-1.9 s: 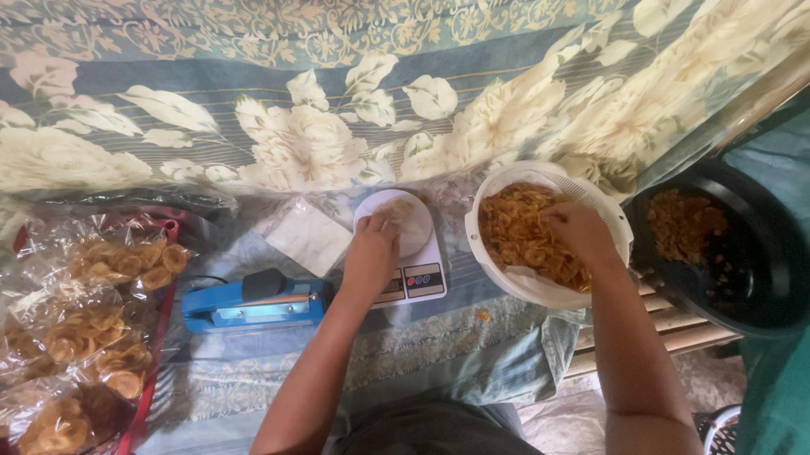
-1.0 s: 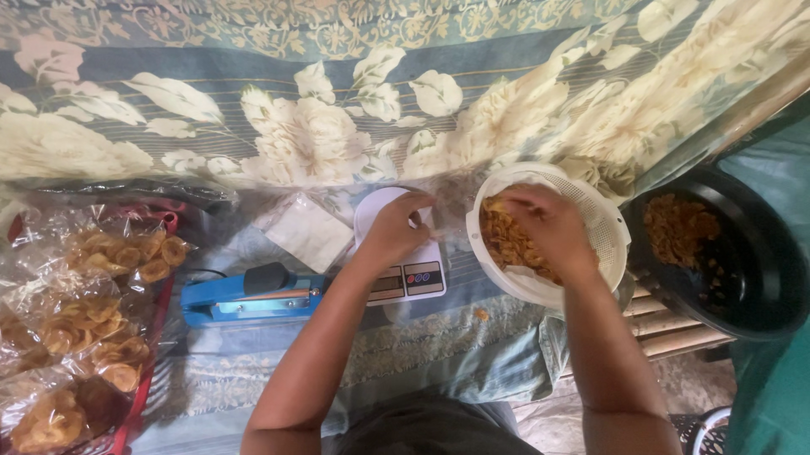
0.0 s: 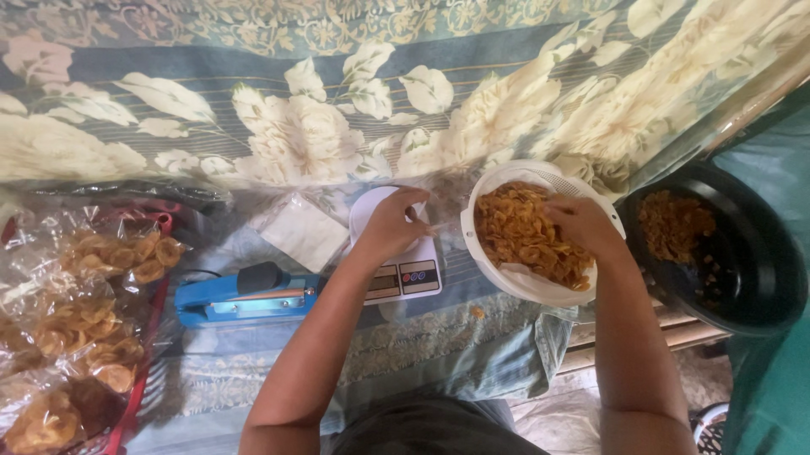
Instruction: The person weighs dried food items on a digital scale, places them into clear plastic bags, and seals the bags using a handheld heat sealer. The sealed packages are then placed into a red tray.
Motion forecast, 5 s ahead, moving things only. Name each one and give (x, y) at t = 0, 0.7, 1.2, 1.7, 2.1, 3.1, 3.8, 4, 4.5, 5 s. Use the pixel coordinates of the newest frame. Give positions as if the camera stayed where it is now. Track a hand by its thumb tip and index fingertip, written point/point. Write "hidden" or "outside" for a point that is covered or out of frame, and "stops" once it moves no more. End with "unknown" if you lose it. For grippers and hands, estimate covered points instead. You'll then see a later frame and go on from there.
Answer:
small clear plastic bag of chips: (416, 220) (407, 221) (414, 218) (412, 217) (404, 213) (393, 230) (404, 226) (411, 224) stops
yellow dried chip: hidden hidden (556, 205) (443, 201) (409, 206) hidden hidden hidden hidden hidden
small dried chip: hidden hidden hidden hidden hidden hidden hidden hidden (536, 233) (427, 211)
left hand: (427, 231)/(428, 195) (406, 218)/(412, 190) (412, 220)/(416, 192) (412, 224)/(415, 195) (394, 217)/(402, 186) (379, 256)/(394, 250) (394, 233)/(401, 216) (399, 220)/(406, 200) (395, 214)/(403, 194) (402, 216)/(411, 198)
right hand: (542, 209)/(543, 201) (541, 181)/(541, 170) (563, 197)/(558, 188) (459, 207)/(451, 190) (427, 213)/(424, 201) (526, 195)/(523, 183) (536, 208)/(537, 206) (516, 210)/(514, 207) (531, 234)/(538, 228) (440, 218)/(440, 210)

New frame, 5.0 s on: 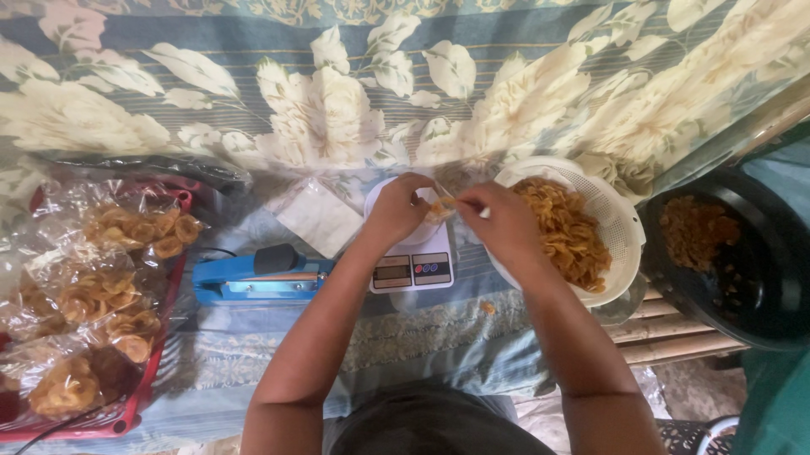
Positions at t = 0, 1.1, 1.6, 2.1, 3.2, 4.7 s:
small clear plastic bag of chips: (433, 210) (404, 208) stops
left hand: (422, 205)/(432, 187) (395, 233)/(415, 218) (389, 226)/(403, 215) (387, 230)/(404, 218) (382, 230)/(399, 221) (389, 241)/(407, 229)
right hand: (461, 209)/(462, 201) (449, 244)/(435, 238) (595, 204)/(587, 191) (561, 232)/(561, 224) (554, 222)/(559, 221) (569, 216)/(564, 205)

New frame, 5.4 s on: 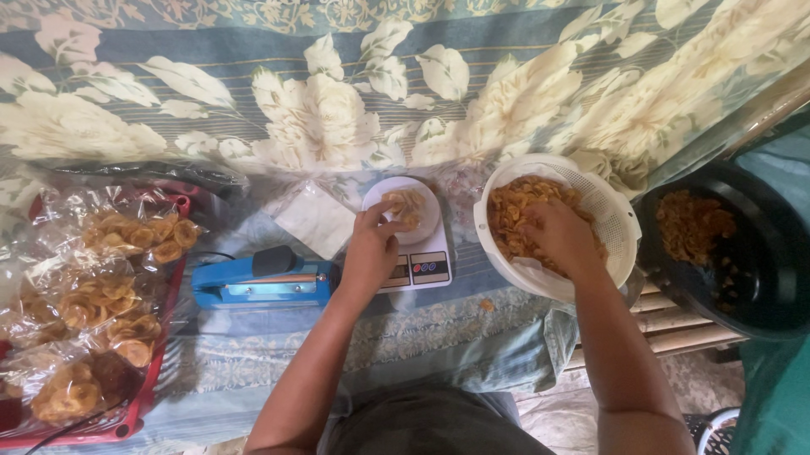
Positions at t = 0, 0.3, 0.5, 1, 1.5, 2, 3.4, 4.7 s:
small clear plastic bag of chips: (405, 210) (407, 210) (407, 207) (402, 210) (404, 211) (404, 208) (436, 280) (415, 223)
left hand: (389, 241)/(406, 228) (384, 241)/(404, 226) (383, 240)/(402, 225) (381, 243)/(398, 231) (386, 246)/(405, 232) (393, 257)/(413, 227) (424, 284)/(420, 278) (393, 213)/(407, 212)
right hand: (523, 226)/(528, 214) (521, 227)/(531, 222) (452, 272)/(461, 265) (463, 242)/(463, 236) (580, 214)/(577, 203) (463, 271)/(442, 251) (476, 277)/(477, 269) (437, 207)/(432, 197)

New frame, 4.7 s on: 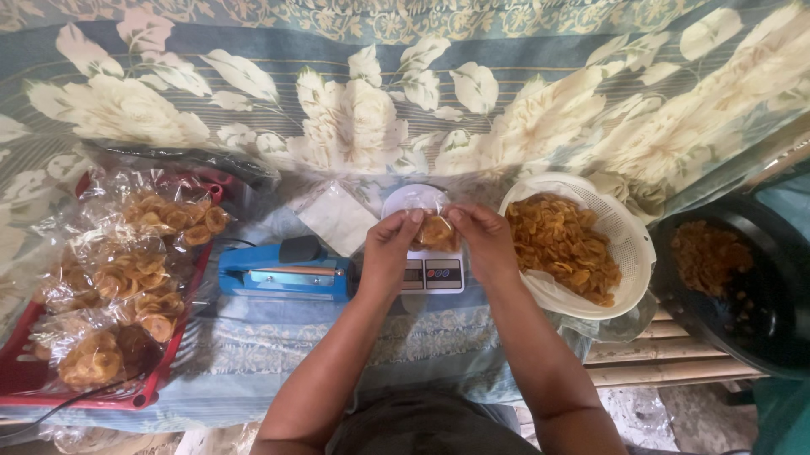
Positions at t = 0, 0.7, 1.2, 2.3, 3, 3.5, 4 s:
small clear plastic bag of chips: (435, 229) (432, 240) (433, 235) (426, 250) (421, 251) (317, 258) (289, 245)
left hand: (416, 217)/(430, 218) (425, 230)/(429, 229) (411, 225)/(415, 213) (408, 220)/(423, 225) (403, 220)/(412, 230) (313, 304)/(308, 281) (272, 296)/(267, 277)
right hand: (458, 216)/(454, 205) (433, 201)/(433, 195) (448, 218)/(442, 215) (453, 227)/(445, 219) (446, 227)/(432, 224) (315, 244)/(306, 230) (304, 294)/(283, 288)

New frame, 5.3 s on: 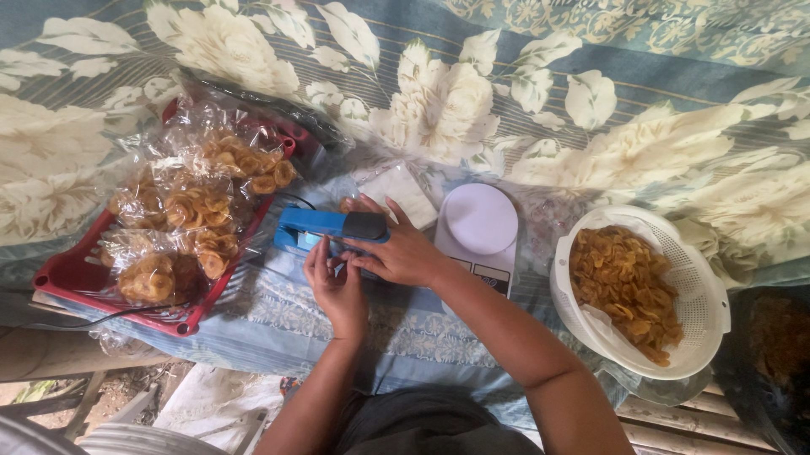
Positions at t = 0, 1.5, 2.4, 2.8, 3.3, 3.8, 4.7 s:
left hand: (354, 258)/(326, 236) (352, 257)/(315, 234) (354, 255)/(314, 231) (354, 258)/(309, 241) (355, 256)/(332, 246) (358, 259)/(329, 243) (361, 255)/(329, 240)
right hand: (356, 265)/(344, 239) (373, 264)/(351, 243) (381, 257)/(367, 237) (383, 257)/(371, 239) (384, 256)/(372, 240) (385, 257)/(375, 242) (373, 246)/(361, 226)

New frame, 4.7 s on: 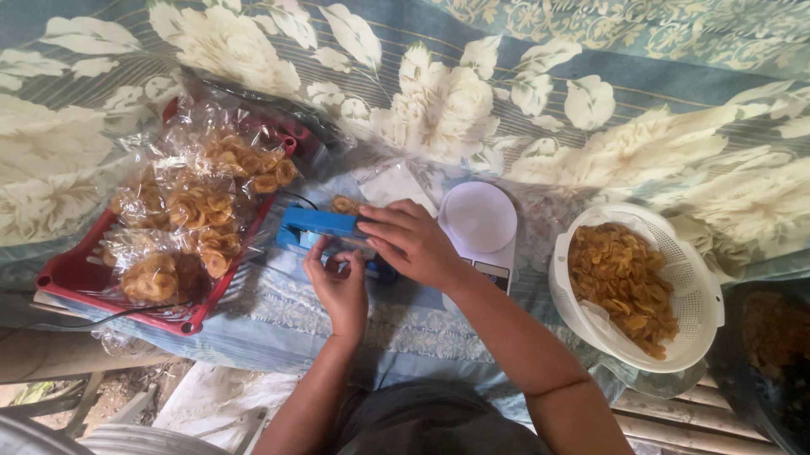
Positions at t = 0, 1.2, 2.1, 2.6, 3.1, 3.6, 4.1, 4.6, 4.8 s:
small clear plastic bag of chips: (347, 209) (478, 266) (464, 223) (345, 206) stops
left hand: (360, 254)/(328, 238) (460, 240)/(469, 239) (411, 250)/(415, 236) (324, 257)/(322, 241) (329, 253)/(329, 237) (328, 248)/(331, 236) (342, 251)/(330, 239) (344, 251)/(326, 235) (345, 250)/(323, 232)
right hand: (373, 244)/(361, 225) (529, 243)/(496, 243) (481, 205)/(470, 201) (353, 255)/(334, 242) (361, 257)/(339, 249) (365, 261)/(341, 254) (377, 274)/(360, 249) (374, 271)/(359, 244) (375, 275)/(355, 251)

